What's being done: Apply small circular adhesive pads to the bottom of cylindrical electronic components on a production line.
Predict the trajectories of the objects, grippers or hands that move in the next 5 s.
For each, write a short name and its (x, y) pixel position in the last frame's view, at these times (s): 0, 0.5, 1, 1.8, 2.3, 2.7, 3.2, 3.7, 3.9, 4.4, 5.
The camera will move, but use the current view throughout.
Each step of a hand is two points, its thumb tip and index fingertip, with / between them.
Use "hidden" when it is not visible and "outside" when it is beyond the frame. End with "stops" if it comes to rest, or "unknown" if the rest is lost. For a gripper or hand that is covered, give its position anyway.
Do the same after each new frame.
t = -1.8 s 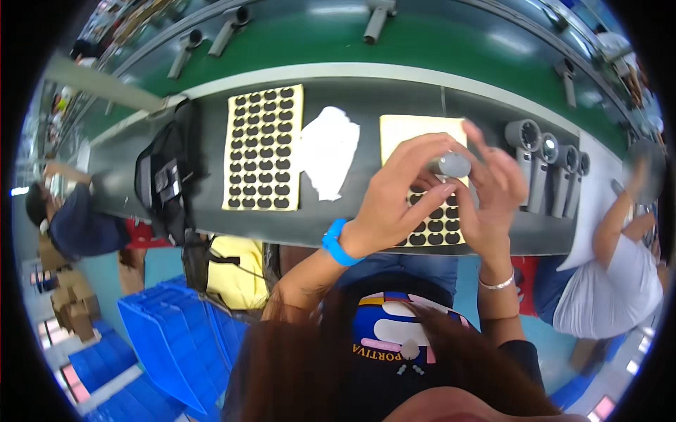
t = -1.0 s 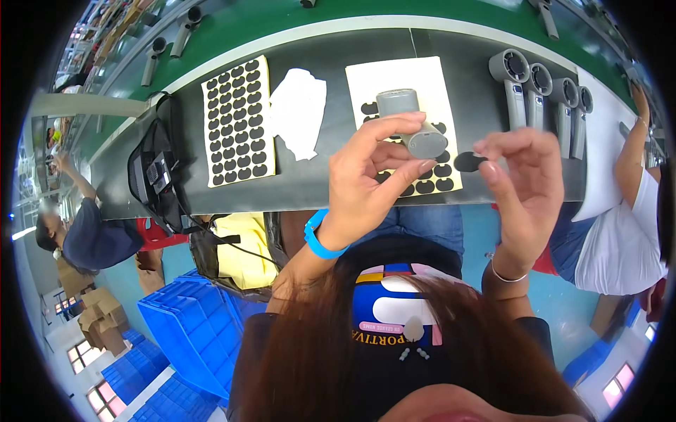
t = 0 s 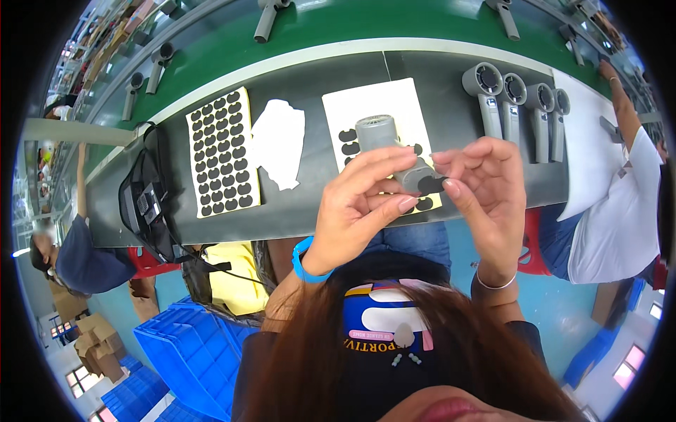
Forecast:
gray handheld fan: (391, 153) (393, 153) (392, 152) (391, 153) (391, 152) (391, 152) (379, 147) (351, 142) (358, 113) (364, 5) (329, 2)
gray handheld fan: (506, 18) (506, 18) (506, 18) (506, 18) (506, 18) (506, 18) (506, 18) (506, 18) (506, 18) (506, 18) outside
black round adhesive pad: (431, 185) (425, 184) (423, 184) (423, 184) (423, 185) (428, 186) (404, 177) (340, 160) hidden hidden hidden
left hand: (406, 201)/(411, 157) (409, 197)/(416, 160) (406, 194)/(416, 160) (405, 195)/(416, 164) (408, 198)/(417, 166) (414, 196)/(422, 166) (390, 182)/(398, 154) (358, 160)/(358, 145) (328, 139)/(346, 135) (336, 118)/(339, 106) (351, 125)/(357, 117)
right hand: (446, 181)/(465, 147) (443, 181)/(461, 152) (441, 182)/(459, 153) (438, 186)/(461, 153) (438, 188)/(460, 153) (442, 186)/(463, 155) (437, 182)/(442, 134) (362, 166)/(346, 141) (363, 145)/(334, 121) (370, 20)/(359, 13) outside/(412, 8)

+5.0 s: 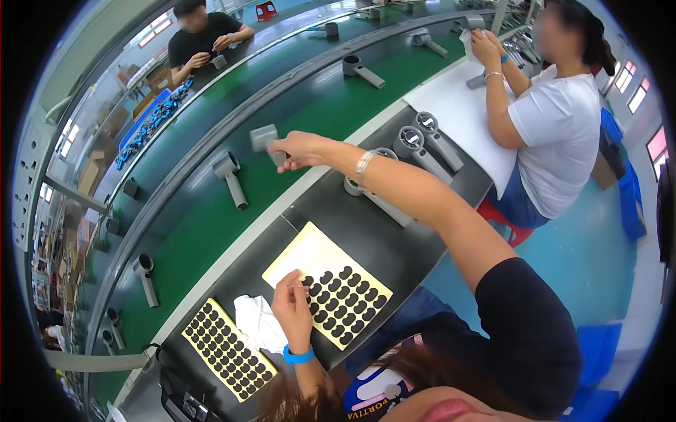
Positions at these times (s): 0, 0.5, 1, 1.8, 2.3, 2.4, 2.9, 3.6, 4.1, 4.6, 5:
gray handheld fan: (270, 145) (350, 312) (266, 332) (286, 286) (312, 319) (308, 324) (315, 331) stops
black round adhesive pad: hidden hidden hidden (341, 268) (355, 316) (343, 324) (352, 332) stops
half-used yellow sheet of black pads: (326, 284) (326, 284) (323, 286) (302, 298) stops
left hand: (297, 283)/(297, 274) (342, 321)/(340, 291) (247, 319)/(267, 304) (276, 267)/(295, 260) (333, 317)/(319, 295) (340, 322)/(325, 299) (348, 334)/(339, 312) (361, 342)/(339, 311) (358, 340)/(340, 311) stops
right hand: (267, 148)/(274, 159) (354, 304)/(352, 312) (367, 301)/(348, 295) (348, 262)/(347, 258) (358, 314)/(353, 278) (354, 318)/(350, 289) (361, 323)/(363, 299) stops

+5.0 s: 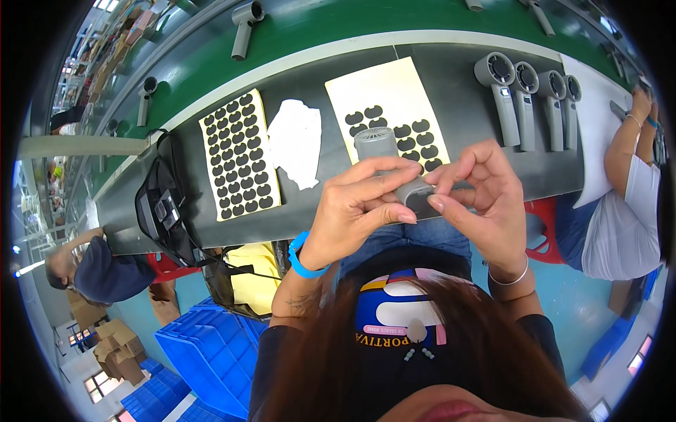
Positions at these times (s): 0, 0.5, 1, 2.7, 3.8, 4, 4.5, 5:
gray handheld fan: (393, 168) (397, 169) hidden outside stops
gray handheld fan: (473, 4) (473, 4) (473, 4) (473, 4) outside outside (359, 162) (388, 178)
black round adhesive pad: hidden hidden hidden (374, 108) outside outside (414, 136) (428, 196)
right hand: (436, 198)/(456, 172) (437, 201)/(459, 173) (448, 196)/(468, 166) (382, 107)/(384, 100) outside outside (429, 169)/(436, 141) (446, 198)/(468, 150)

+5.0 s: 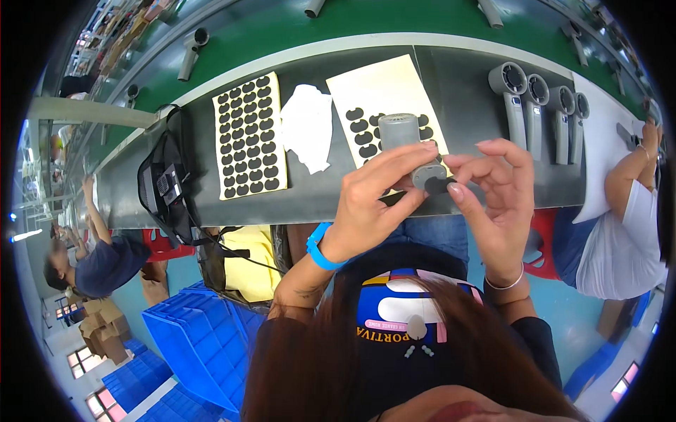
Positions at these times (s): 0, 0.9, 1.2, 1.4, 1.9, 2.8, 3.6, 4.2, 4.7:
gray handheld fan: (410, 150) (419, 148) (419, 147) (421, 146) (423, 148) (428, 153) (370, 131) outside outside
gray handheld fan: (490, 11) (490, 11) (490, 11) (490, 11) (490, 11) (490, 11) (490, 11) (490, 11) outside
black round adhesive pad: (438, 186) (439, 186) (438, 185) (437, 185) (438, 187) (446, 190) (363, 159) hidden hidden
left hand: (419, 193)/(433, 151) (427, 197)/(437, 159) (428, 195)/(438, 157) (427, 194)/(437, 158) (428, 195)/(438, 161) (436, 195)/(445, 168) (384, 163)/(376, 145) (351, 106)/(361, 98) (356, 107)/(359, 95)
right hand: (455, 190)/(479, 145) (454, 190)/(482, 146) (455, 190)/(482, 146) (455, 190)/(482, 146) (454, 192)/(483, 148) (466, 190)/(489, 152) (391, 168)/(374, 142) (454, 2)/outside outside

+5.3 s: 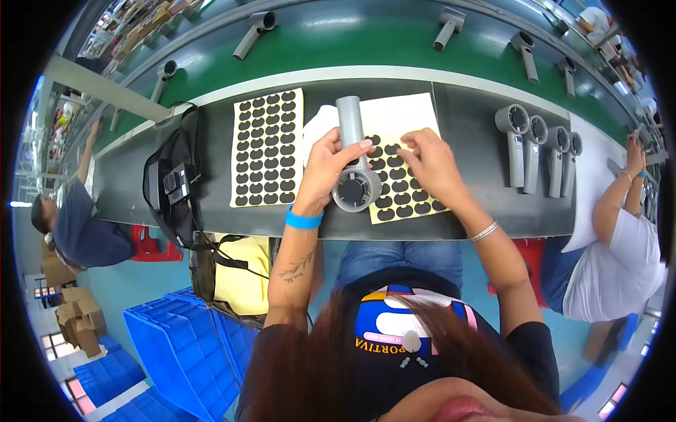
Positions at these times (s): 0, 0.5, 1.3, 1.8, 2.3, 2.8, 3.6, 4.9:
gray handheld fan: (354, 158) (359, 153) (416, 165) (413, 178) (416, 177) (417, 173) (425, 175) hidden
black round adhesive pad: hidden hidden (459, 187) (435, 202) (435, 202) (434, 202) (439, 205) (440, 206)
left hand: (368, 144)/(364, 137) (366, 135)/(370, 129) (412, 185)/(411, 153) (412, 212)/(425, 174) (417, 221)/(426, 179) (418, 217)/(425, 180) (429, 217)/(434, 185) unknown
right hand: (403, 152)/(405, 140) (399, 151)/(402, 145) (471, 190)/(494, 162) (450, 203)/(469, 177) (449, 202)/(470, 179) (448, 205)/(469, 177) (451, 209)/(472, 180) (454, 207)/(483, 177)

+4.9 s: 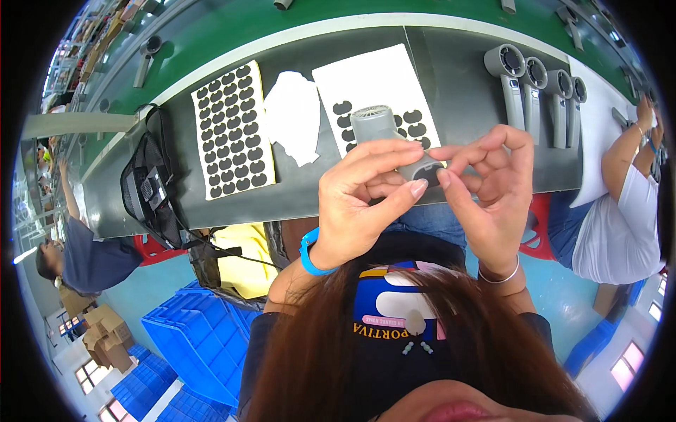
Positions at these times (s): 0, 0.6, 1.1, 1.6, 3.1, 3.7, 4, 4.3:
gray handheld fan: hidden (354, 136) outside outside stops
gray handheld fan: outside outside outside outside (365, 112) stops
black round adhesive pad: (428, 174) (367, 155) hidden hidden hidden hidden hidden hidden
right hand: (445, 173)/(479, 135) (388, 158)/(361, 127) (439, 6)/outside (459, 2)/outside (429, 155)/(451, 124) (422, 153)/(442, 127) stops

